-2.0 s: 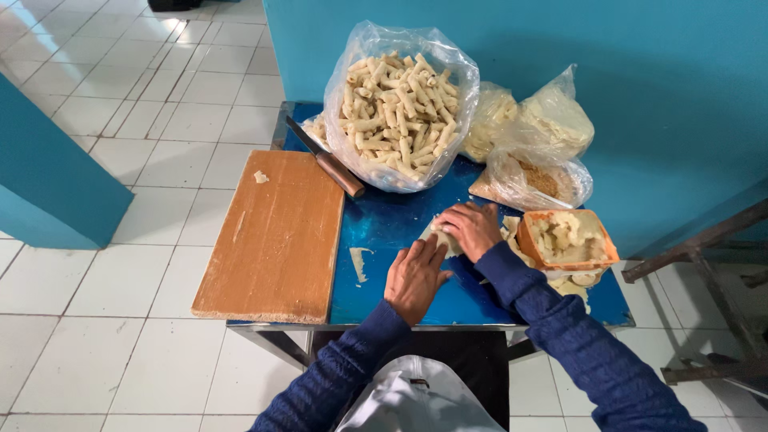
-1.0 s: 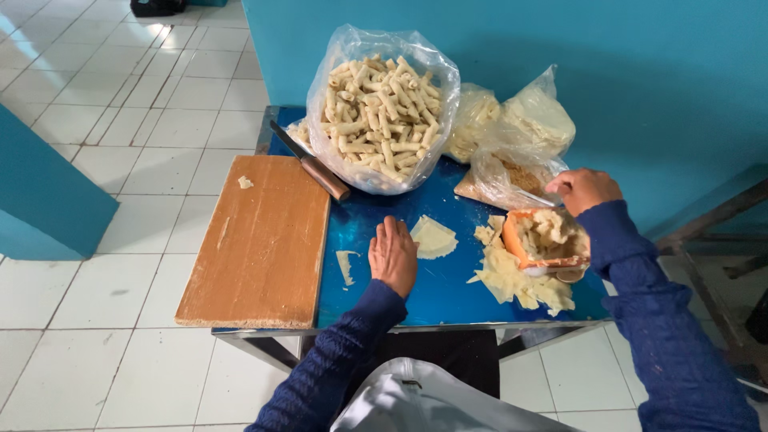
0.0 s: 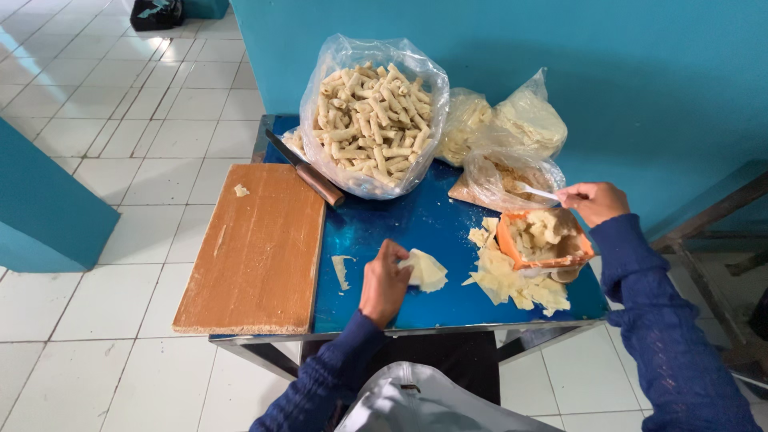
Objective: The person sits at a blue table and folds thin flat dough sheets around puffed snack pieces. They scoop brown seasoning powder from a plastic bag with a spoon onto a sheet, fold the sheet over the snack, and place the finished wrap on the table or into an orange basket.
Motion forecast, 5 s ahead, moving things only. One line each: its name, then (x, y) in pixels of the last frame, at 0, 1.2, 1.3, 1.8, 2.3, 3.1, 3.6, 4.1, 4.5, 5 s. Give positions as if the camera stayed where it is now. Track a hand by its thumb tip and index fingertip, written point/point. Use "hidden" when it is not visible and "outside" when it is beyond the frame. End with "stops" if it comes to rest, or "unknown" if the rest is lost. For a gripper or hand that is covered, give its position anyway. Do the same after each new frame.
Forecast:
white plastic spoon: (538, 192) (438, 284) (439, 283) (456, 272) (535, 190) stops
left hand: (409, 268)/(401, 256) (391, 289)/(387, 262) (393, 289)/(391, 267) (386, 277)/(386, 281) (390, 280)/(393, 274) (391, 290)/(392, 285) (411, 285)/(407, 276) (409, 284)/(409, 284) (409, 276)/(408, 274) (412, 288)/(411, 275)
right hand: (562, 199)/(560, 193) (468, 288)/(467, 286) (468, 287)/(466, 284) (488, 279)/(486, 273) (552, 193)/(553, 188) (439, 288)/(442, 284) (434, 298)/(428, 288) (430, 281)/(431, 278) (426, 284)/(422, 279) (422, 278)/(423, 275)

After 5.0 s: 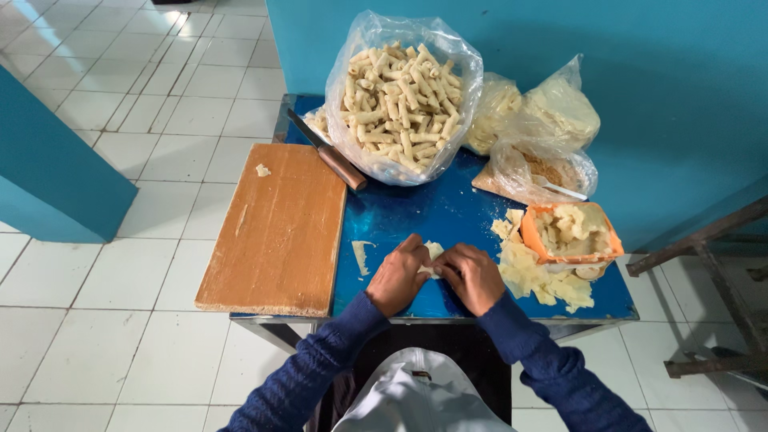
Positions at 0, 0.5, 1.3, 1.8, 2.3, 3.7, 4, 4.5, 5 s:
left hand: (428, 276)/(427, 263) (427, 267)/(426, 264) (426, 257)/(425, 254) (424, 264)/(426, 255) (425, 255)/(425, 242) (445, 287)/(440, 268) (438, 269)/(440, 263) (437, 268)/(433, 256) (422, 269)/(418, 265)
right hand: (438, 267)/(439, 263) (438, 269)/(437, 266) (434, 268)/(439, 262) (438, 266)/(441, 259) (455, 271)/(439, 251) (552, 148)/(544, 144) (566, 187)/(569, 189) (582, 188)/(574, 190) (568, 189)/(560, 190)

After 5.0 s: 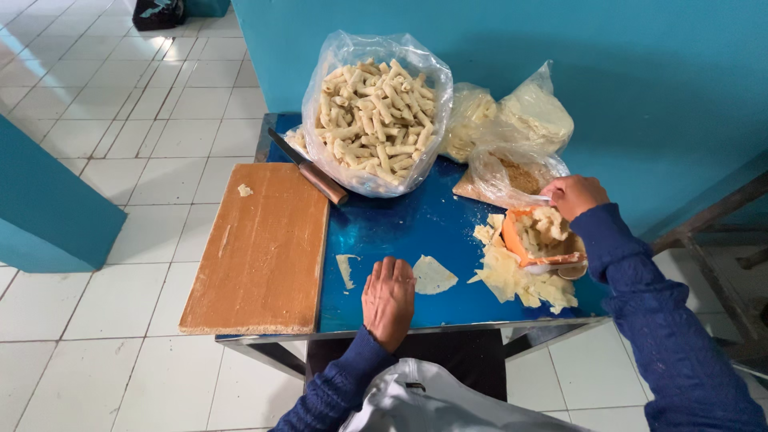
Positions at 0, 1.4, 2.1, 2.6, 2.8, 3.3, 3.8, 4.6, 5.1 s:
white plastic spoon: (540, 198) (449, 278) (529, 196) hidden hidden hidden hidden hidden hidden
thin dough sheet: (433, 276) (423, 274) (425, 273) (424, 273) (423, 275) (419, 273) stops
left hand: (412, 279)/(407, 275) (409, 281)/(409, 266) (419, 283)/(416, 268) (426, 301)/(422, 272) (429, 300)/(424, 273) (430, 303)/(426, 275) (419, 272)/(425, 267) (426, 282)/(420, 267) (425, 271)/(423, 264)
right hand: (552, 191)/(544, 193) (491, 289)/(474, 273) (563, 207)/(558, 202) (454, 288)/(458, 275) (451, 283)/(457, 277) (445, 291)/(437, 280) (437, 269)/(437, 267) (433, 277)/(436, 273) (432, 273)/(436, 268)

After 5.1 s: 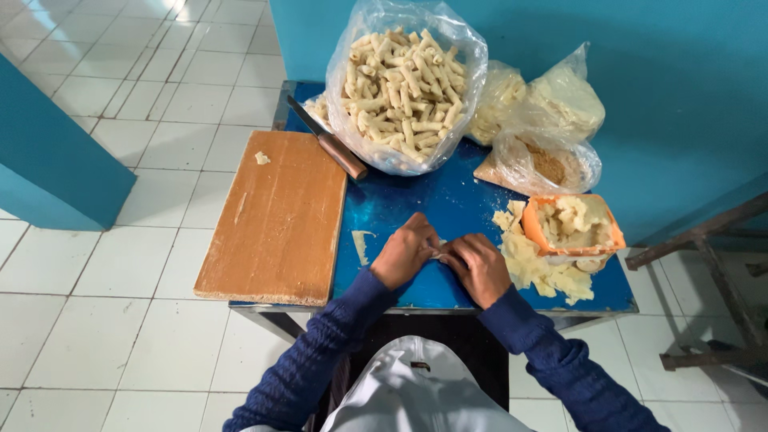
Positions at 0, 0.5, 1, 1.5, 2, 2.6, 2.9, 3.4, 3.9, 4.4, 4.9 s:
thin dough sheet: (439, 248) (436, 246) (434, 238) (434, 239) (440, 247) (458, 39) hidden hidden hidden hidden hidden
left hand: (435, 254)/(433, 247) (434, 255)/(433, 240) (423, 238)/(428, 225) (410, 250)/(413, 230) (436, 253)/(433, 244) (430, 261)/(420, 239) (426, 267)/(420, 245) (423, 269)/(415, 252) (425, 273)/(420, 257) (425, 282)/(422, 263) (425, 285)/(422, 267)
right hand: (442, 256)/(447, 251) (447, 253)/(446, 248) (453, 250)/(444, 237) (446, 243)/(442, 236) (455, 254)/(449, 245) (483, 53)/(485, 25) (565, 64)/(550, 59) (524, 83)/(521, 83) (518, 83)/(517, 70) (537, 102)/(543, 88) (569, 100)/(586, 105)

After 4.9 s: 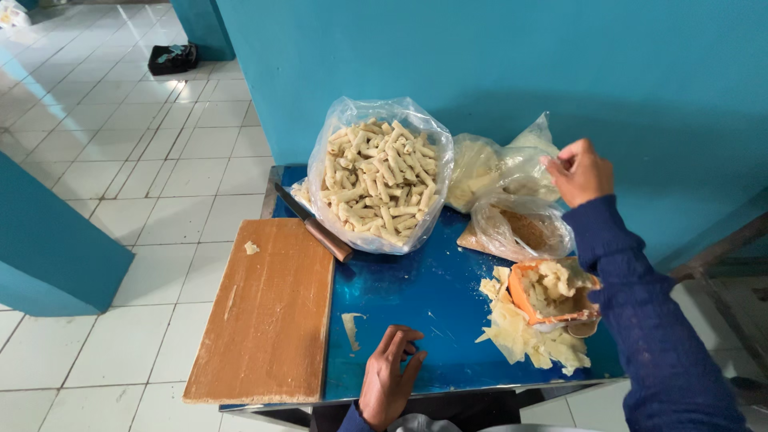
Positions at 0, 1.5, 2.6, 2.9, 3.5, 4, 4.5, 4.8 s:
small clear bag of dough sheets: (482, 172) (472, 170) (476, 169) (477, 168) (483, 175) (483, 187) (479, 188) (472, 190)
stack of dough sheets: hidden hidden (480, 150) (488, 151) (517, 184) (533, 197) (531, 219) (544, 226)
left hand: (423, 355)/(419, 336) (424, 353)/(420, 337) (425, 352)/(422, 338) (425, 354)/(421, 339) (424, 350)/(421, 334) (420, 347)/(418, 331) (429, 341)/(425, 316) (468, 323)/(463, 274)
right hand: (541, 159)/(558, 162) (473, 181)/(467, 146) (476, 137)/(486, 128) (492, 135)/(490, 132) (514, 190)/(496, 157) (519, 178)/(508, 176) (532, 212)/(521, 190) (550, 222)/(546, 198)

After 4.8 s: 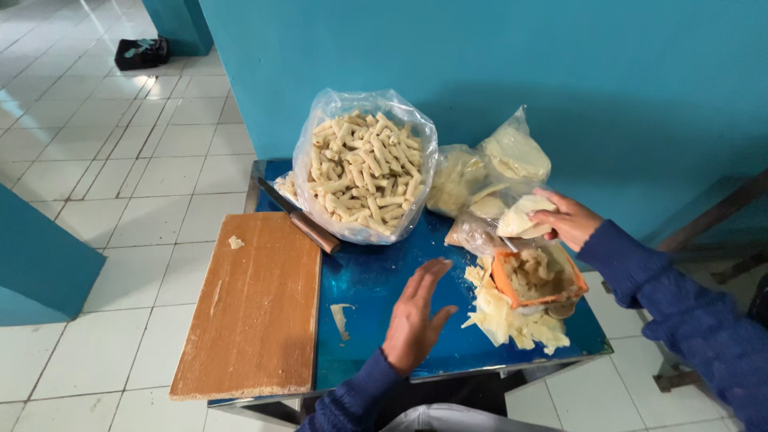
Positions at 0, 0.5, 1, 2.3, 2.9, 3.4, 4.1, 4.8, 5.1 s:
small clear bag of dough sheets: (462, 181) (462, 181) (462, 181) (462, 181) (462, 181) (462, 181) (454, 167) stops
stack of dough sheets: (523, 217) (447, 192) (405, 244) (436, 303) (420, 314) (439, 314) (418, 327) (418, 316) (421, 320)
thin stack of dough sheets: hidden hidden hidden (525, 263) (441, 304) (442, 313) (422, 325) (424, 311) (434, 314)
left hand: (454, 311)/(449, 264) (453, 214)/(435, 185) (409, 257)/(402, 238) (422, 289)/(434, 294) (406, 286)/(444, 296) (434, 323)/(435, 309) (412, 334)/(417, 317) (392, 306)/(417, 298) (400, 312)/(420, 302)
right hand: (529, 213)/(525, 190) (464, 186)/(470, 158) (474, 228)/(464, 181) (539, 252)/(520, 231) (468, 319)/(450, 312) (459, 241)/(458, 186) (452, 157)/(454, 136) (436, 306)/(422, 273) (450, 300)/(450, 287)

